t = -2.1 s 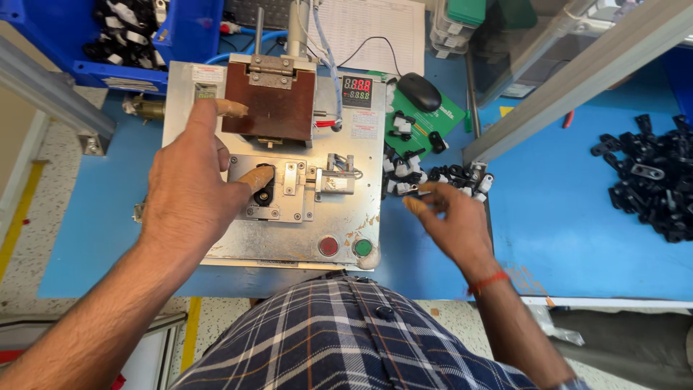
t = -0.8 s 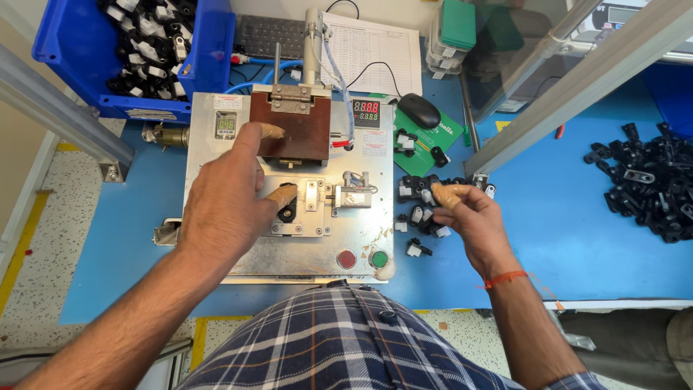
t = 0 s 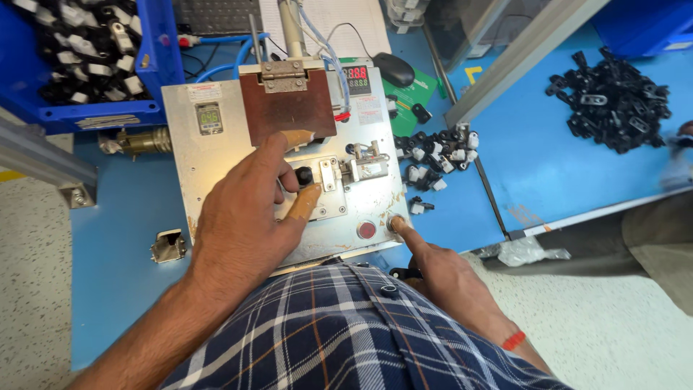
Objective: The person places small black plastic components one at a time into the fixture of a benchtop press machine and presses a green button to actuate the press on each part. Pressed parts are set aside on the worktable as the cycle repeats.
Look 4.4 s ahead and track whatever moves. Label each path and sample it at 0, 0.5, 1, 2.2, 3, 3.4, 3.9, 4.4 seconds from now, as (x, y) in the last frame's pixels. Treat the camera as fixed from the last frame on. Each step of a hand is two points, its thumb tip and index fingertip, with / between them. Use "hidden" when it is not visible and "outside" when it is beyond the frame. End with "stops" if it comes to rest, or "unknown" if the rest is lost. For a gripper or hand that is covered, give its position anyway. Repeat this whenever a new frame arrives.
black and white plastic component: (404, 273) (373, 262) (352, 250) (309, 185) stops
left hand: (316, 198)/(293, 169) (307, 190)/(304, 149) (306, 179)/(308, 141) (80, 87)/(35, 21) (308, 184)/(312, 164) (310, 175)/(313, 158) (315, 174)/(296, 141) (320, 173)/(298, 131)
right hand: (402, 283)/(394, 220) (400, 277)/(380, 257) (344, 262)/(345, 238) (361, 253)/(392, 214) (387, 282)/(403, 217) (416, 268)/(407, 215) (435, 232)/(440, 200) (463, 199)/(468, 183)

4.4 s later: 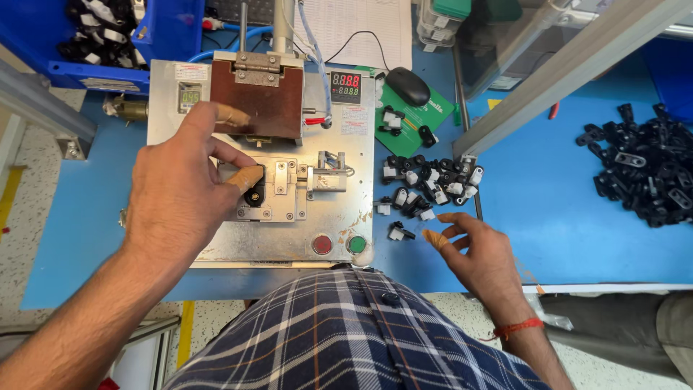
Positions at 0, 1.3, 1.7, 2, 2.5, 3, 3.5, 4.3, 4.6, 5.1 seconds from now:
black and white plastic component: (254, 187) (254, 187) (254, 187) (254, 187) (254, 187) (255, 192) (97, 119) hidden hidden hidden
black and white plastic component: (392, 120) hidden (390, 248) (362, 291) (340, 281) (313, 270) (254, 185) stops
left hand: (251, 175)/(234, 128) (259, 169)/(248, 119) (249, 183)/(238, 155) (242, 187)/(232, 157) (241, 186)/(233, 149) (236, 174)/(236, 147) (43, 98)/(12, 62) (114, 104)/(70, 41) (200, 178)/(201, 137) (239, 180)/(241, 139)
right hand: (427, 236)/(441, 219) (392, 145)/(400, 127) (377, 260)/(381, 233) (348, 300)/(353, 245) (315, 282)/(317, 268) (294, 267)/(314, 254) (226, 178)/(234, 158) (284, 273)/(324, 231) (313, 304)/(358, 247) (321, 297)/(371, 245)

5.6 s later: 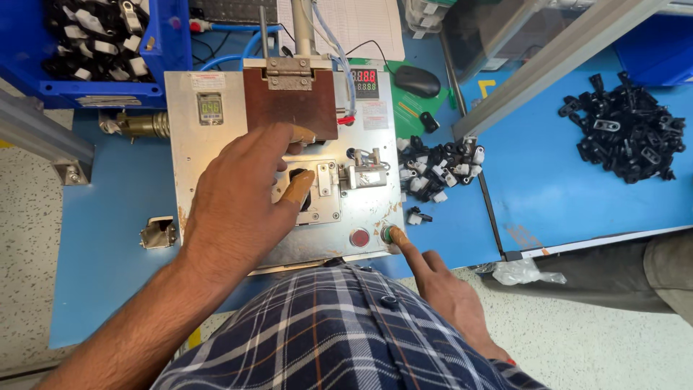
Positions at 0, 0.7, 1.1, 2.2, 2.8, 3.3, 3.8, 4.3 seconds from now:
black and white plastic component: (418, 217) (420, 215) (429, 216) (407, 271) (395, 281) (395, 289) (387, 279) (379, 267)
left hand: (308, 182)/(300, 148) (300, 181)/(290, 144) (318, 178)/(303, 134) (296, 186)/(291, 148) (286, 224)/(292, 184) (294, 212)/(302, 172) (299, 207)/(301, 171) (305, 205)/(299, 165)
right hand: (394, 281)/(402, 229) (416, 223)/(416, 201) (419, 223)/(431, 209) (391, 281)/(394, 227) (376, 292)/(391, 224) (379, 302)/(394, 235) (383, 299)/(401, 235) (390, 267)/(379, 253)

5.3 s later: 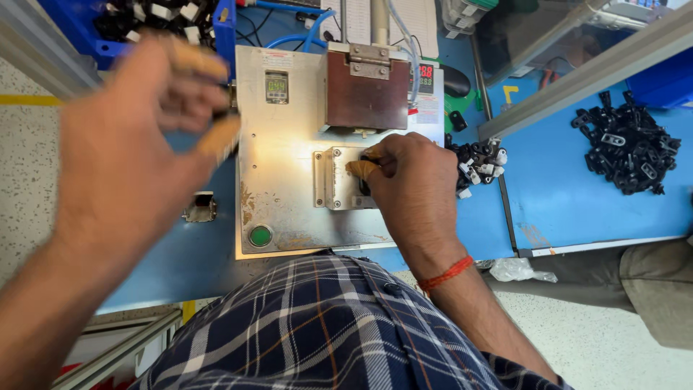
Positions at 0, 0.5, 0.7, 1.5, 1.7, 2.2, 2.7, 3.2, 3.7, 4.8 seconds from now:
black and white plastic component: hidden hidden hidden hidden hidden hidden hidden (456, 182) (476, 191) (436, 271)
left hand: (222, 133)/(199, 86) (176, 14)/outside unknown
right hand: (360, 166)/(372, 154) (383, 173)/(404, 155) (413, 228)/(439, 206) (424, 280)/(438, 227) (433, 279)/(441, 233) (461, 237)/(473, 198) (464, 215)/(476, 197) (448, 188)/(466, 176) (472, 200)/(482, 187) (433, 284)/(430, 233)

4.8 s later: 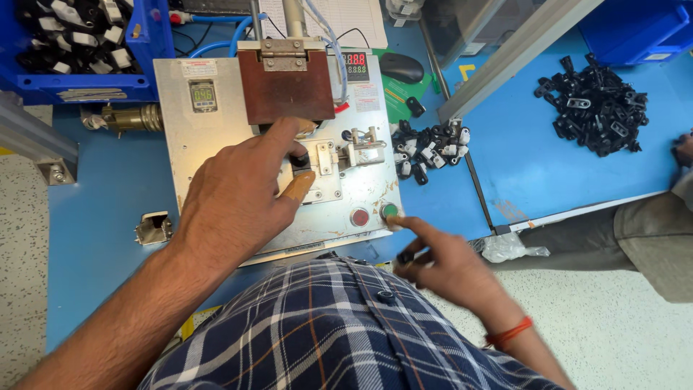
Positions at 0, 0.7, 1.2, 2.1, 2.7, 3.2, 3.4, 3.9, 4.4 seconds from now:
black and white plastic component: (406, 258) (356, 238) (308, 170) stops
left hand: (306, 182)/(306, 131) (296, 160)/(298, 124) (53, 74)/outside (7, 58)/outside (294, 176)/(288, 145) (317, 158)/(318, 137) (309, 163)/(308, 135) (304, 167)/(301, 128) (306, 163)/(304, 118)
right hand: (395, 271)/(390, 219) (343, 231)/(362, 222) (281, 161)/(297, 150) (354, 244)/(385, 207) (387, 268)/(398, 204) (416, 251)/(396, 202) (412, 230)/(417, 201) (420, 170)/(435, 148) (426, 174)/(432, 158)

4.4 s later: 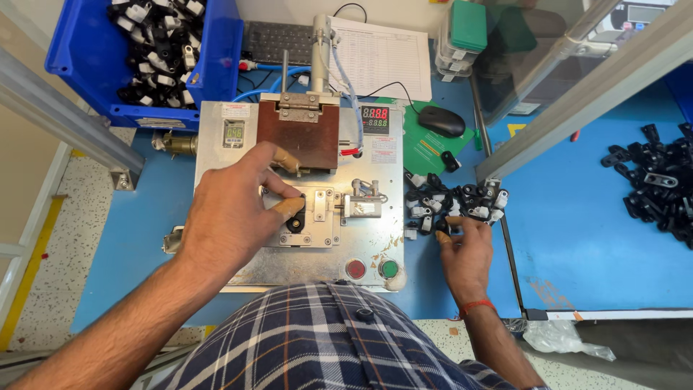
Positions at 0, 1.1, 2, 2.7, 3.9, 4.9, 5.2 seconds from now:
black and white plastic component: (444, 225) (379, 334) (322, 314) (292, 276) (301, 293) (255, 218) (248, 215)
left hand: (283, 210)/(288, 167) (283, 229)/(278, 185) (273, 223)/(278, 178) (271, 187)/(280, 159) (151, 113)/(82, 46) (194, 275)/(154, 212) (187, 274)/(153, 218)
right hand: (442, 236)/(451, 220) (357, 336)/(379, 273) (341, 302)/(346, 286) (309, 266)/(325, 255) (305, 284)/(344, 231) (275, 214)/(291, 204) (254, 203)/(273, 196)

